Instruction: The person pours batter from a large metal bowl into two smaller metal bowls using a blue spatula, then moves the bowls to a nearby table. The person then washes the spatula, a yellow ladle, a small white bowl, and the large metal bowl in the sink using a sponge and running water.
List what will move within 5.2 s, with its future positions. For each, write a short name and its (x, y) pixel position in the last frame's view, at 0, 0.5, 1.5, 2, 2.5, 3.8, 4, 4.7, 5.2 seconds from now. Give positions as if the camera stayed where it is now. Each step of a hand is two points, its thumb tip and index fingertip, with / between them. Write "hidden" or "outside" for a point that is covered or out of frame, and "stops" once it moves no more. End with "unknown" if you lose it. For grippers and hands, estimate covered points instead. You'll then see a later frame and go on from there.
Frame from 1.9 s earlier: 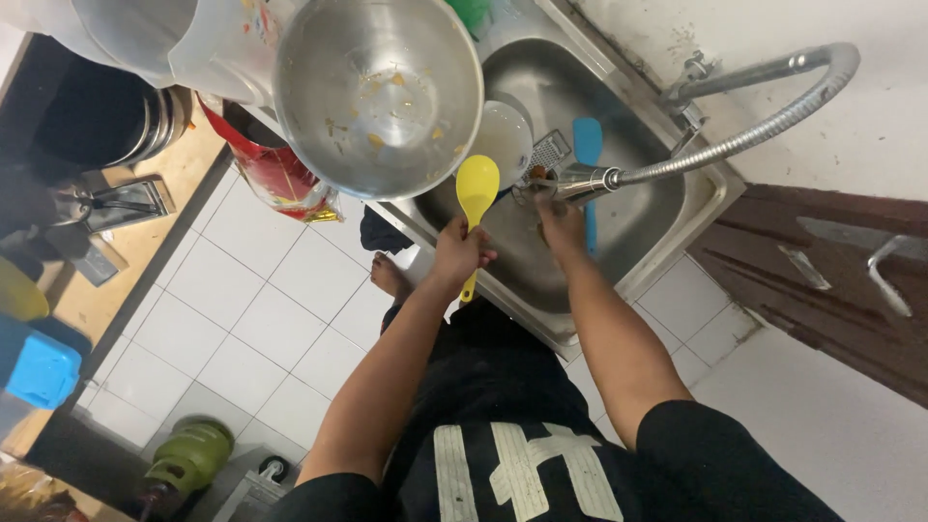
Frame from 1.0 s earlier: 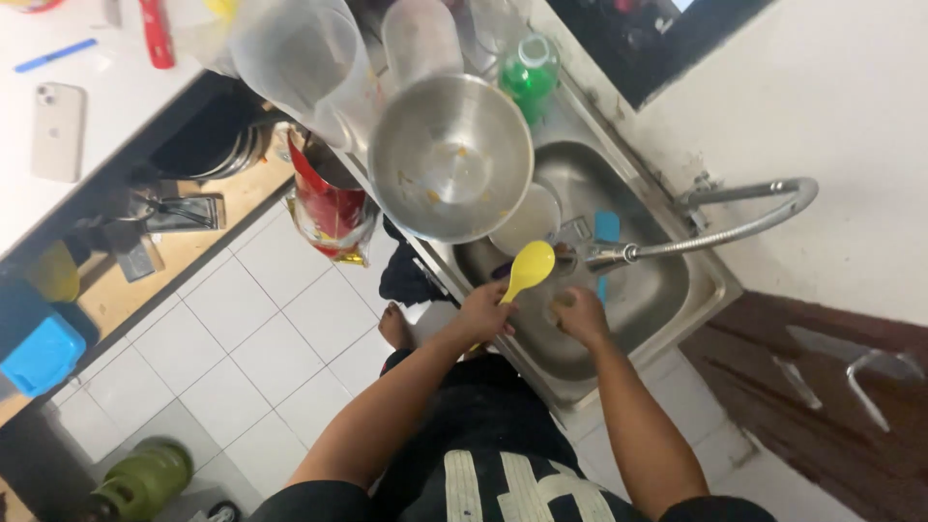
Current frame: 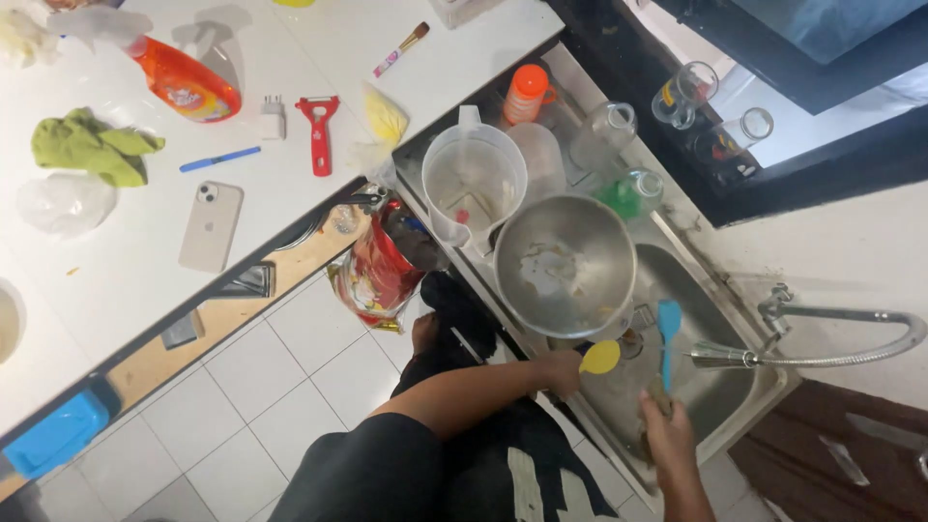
yellow plastic ladle: (594, 360) (568, 365) (544, 349) (555, 356) (552, 350) (532, 339) (532, 338) (541, 354) (548, 365)
brownish dish sponge: (658, 399) (521, 142) (527, 163) (527, 163) (527, 163) (512, 154) (517, 144) (518, 155) (601, 221)
green dish soap bottle: (628, 196) (628, 196) (611, 181) (631, 194) (621, 192) (609, 181) stops
left hand: (563, 390)/(564, 392) (543, 401)/(547, 367) (523, 364)/(520, 366) (531, 377)/(537, 360) (528, 368)/(532, 360) (535, 350)/(537, 353) (537, 346)/(542, 339) (548, 335)/(546, 348) (532, 376)/(532, 366)
right hand: (645, 390)/(655, 399) (511, 155)/(532, 127) (610, 161)/(625, 148) (568, 177)/(577, 150) (558, 179)/(575, 147) (514, 167)/(511, 153) (505, 161)/(507, 138) (509, 163)/(513, 154) (593, 215)/(613, 205)

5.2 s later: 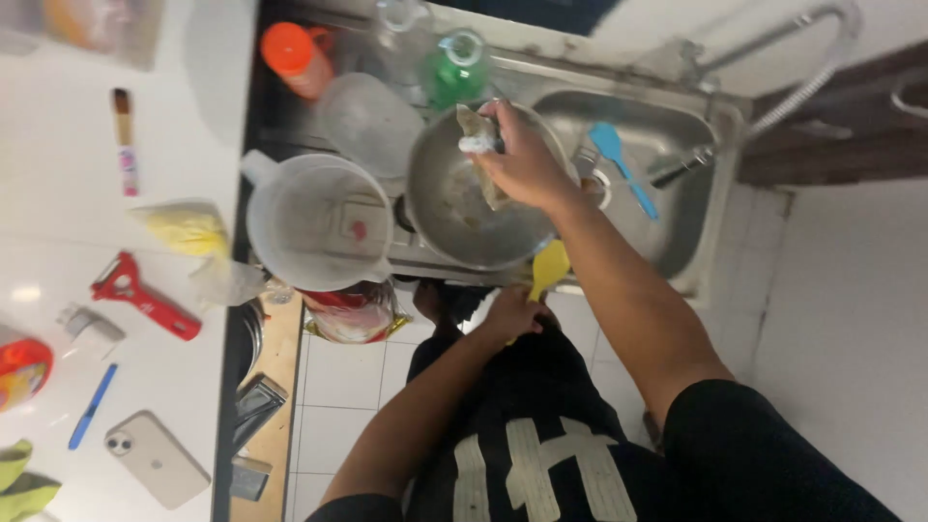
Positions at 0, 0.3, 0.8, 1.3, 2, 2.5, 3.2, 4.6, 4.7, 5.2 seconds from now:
yellow plastic ladle: (542, 280) (580, 277) (643, 225) (641, 233) (665, 266) (643, 247) (652, 203) (594, 211) (608, 201) (576, 191)
brownish dish sponge: (481, 151) (637, 251) (633, 238) (682, 226) (637, 229) (651, 199) (645, 230) (660, 215) (658, 204) hidden
left hand: (538, 303)/(531, 289) (575, 303)/(571, 303) (635, 256)/(639, 275) (638, 262)/(644, 279) (656, 284)/(654, 301) (642, 279)/(633, 293) (643, 253)/(638, 268) (589, 187)/(592, 183) (588, 178)/(595, 185) (582, 198)/(580, 202)
right hand: (470, 154)/(478, 120) (627, 261)/(634, 237) (635, 245)/(630, 232) (674, 222)/(669, 225) (625, 240)/(633, 225) (640, 200)/(645, 200) (639, 202)/(631, 222) (637, 217)/(653, 203) (640, 207)/(647, 193) (585, 152)/(600, 151)

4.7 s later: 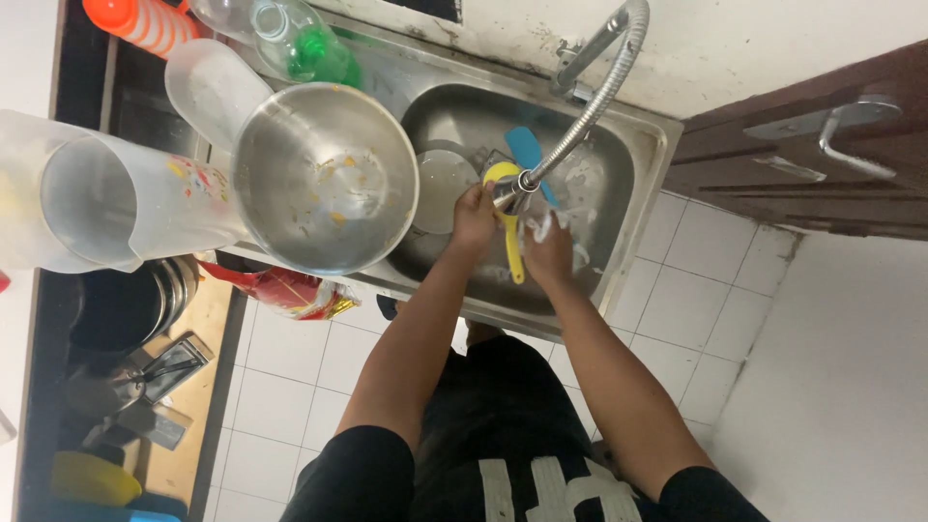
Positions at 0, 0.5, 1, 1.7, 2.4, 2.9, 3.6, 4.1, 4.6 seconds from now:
yellow plastic ladle: (508, 215) (467, 199) (499, 203) (491, 204) (528, 216) (521, 219) (487, 187) (476, 238) (492, 255)
brownish dish sponge: (547, 228) hidden hidden (520, 265) stops
left hand: (487, 186)/(497, 195) (465, 208)/(468, 211) (500, 203)/(502, 204) (482, 203)/(482, 217) (489, 188)/(490, 187) (494, 144)/(516, 155) (482, 162)/(478, 165) (452, 254)/(455, 239) (485, 268)/(483, 261)
right hand: (529, 227)/(547, 213) (483, 157)/(508, 158) (498, 175)/(503, 172) (488, 194)/(508, 187) (545, 227)/(561, 217) (530, 236)/(538, 237) (480, 185)/(503, 187) (482, 231)/(465, 216) (500, 253)/(490, 226)

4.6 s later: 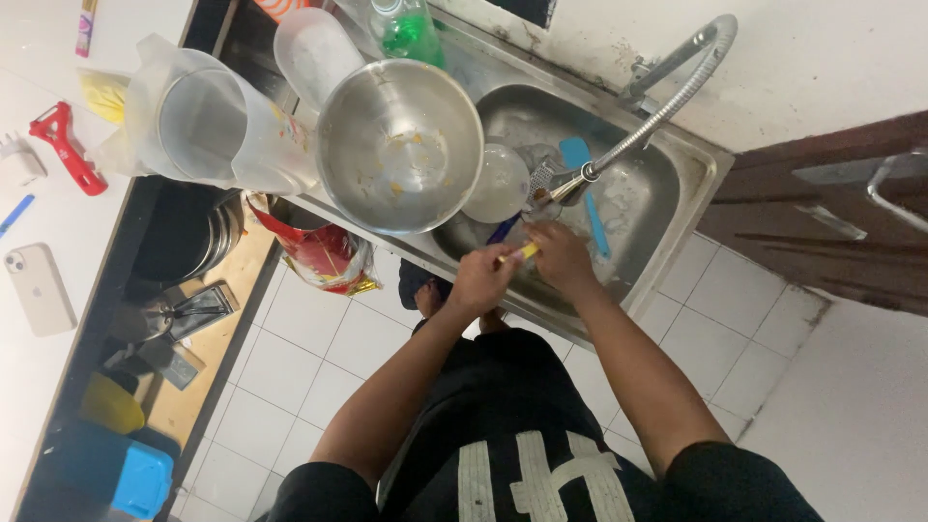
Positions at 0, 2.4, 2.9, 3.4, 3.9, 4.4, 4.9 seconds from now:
yellow plastic ladle: (526, 251) outside outside outside hidden hidden hidden
brownish dish sponge: (549, 268) (549, 268) (549, 268) (549, 268) (549, 268) (563, 254) (554, 266)
right hand: (533, 252)/(528, 226) outside (312, 202)/(318, 202) (577, 309)/(570, 301) (605, 308)/(615, 292) (541, 262)/(570, 238) (556, 244)/(573, 257)

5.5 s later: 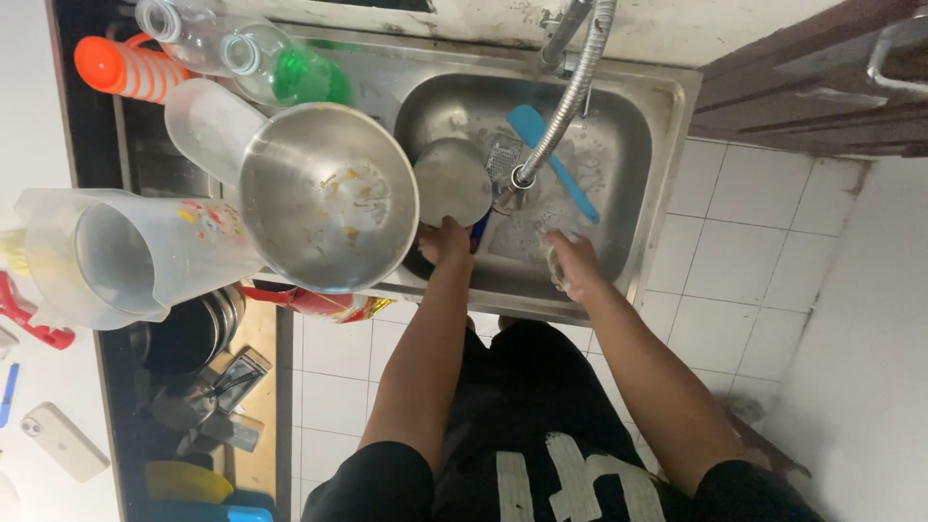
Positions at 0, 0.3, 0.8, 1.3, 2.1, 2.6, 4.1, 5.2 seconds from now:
brownish dish sponge: (555, 258) (559, 257) (555, 229) (521, 241) (515, 232) (508, 224) (599, 208) (599, 230)
small white bowl: (452, 184) (460, 200) (486, 241) (519, 250) (517, 249) (512, 250) (559, 245) (517, 234)
left hand: (429, 217)/(439, 221) (441, 215)/(430, 213) (476, 264)/(453, 242) (504, 272)/(493, 235) (502, 274)/(494, 235) (498, 282)/(487, 237) (524, 238)/(547, 252) (478, 214)/(494, 221)
right hand: (542, 233)/(554, 238) (547, 230)/(562, 232) (543, 215)/(550, 221) (520, 241)/(510, 226) (513, 245)/(499, 227) (508, 243)/(494, 228) (605, 181)/(592, 188) (587, 233)/(592, 218)

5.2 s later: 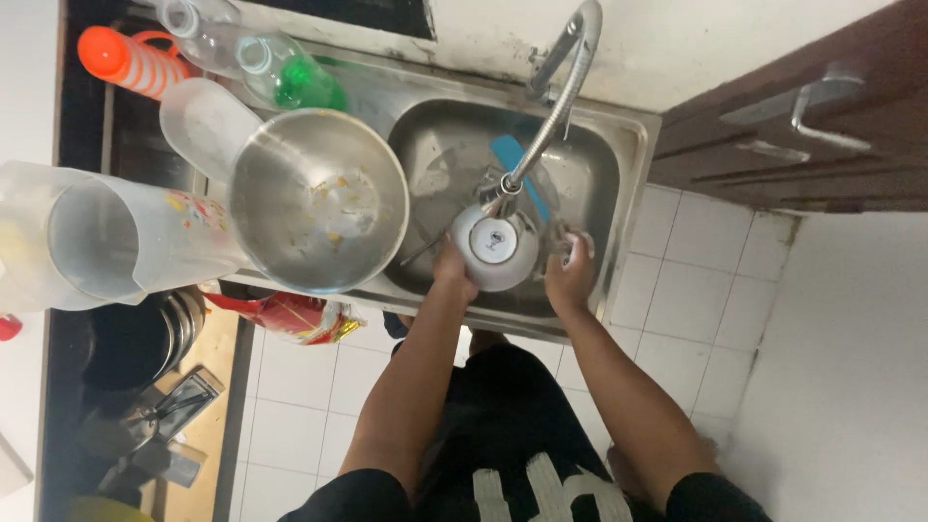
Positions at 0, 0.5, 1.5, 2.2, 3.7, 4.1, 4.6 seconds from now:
small white bowl: (494, 245) (496, 212) (488, 223) (500, 207) (502, 243) (482, 225) (474, 239)
left hand: (459, 224)/(473, 234) (471, 185)/(473, 199) (460, 208)/(483, 210) (489, 225)/(485, 221) (486, 207)/(475, 226) (461, 207)/(485, 208) (461, 205)/(460, 226)
right hand: (557, 253)/(562, 239) (524, 193)/(530, 198) (497, 209)/(498, 203) (520, 201)/(527, 182) (526, 240)/(521, 210) (501, 232)/(484, 211) (467, 205)/(473, 197)

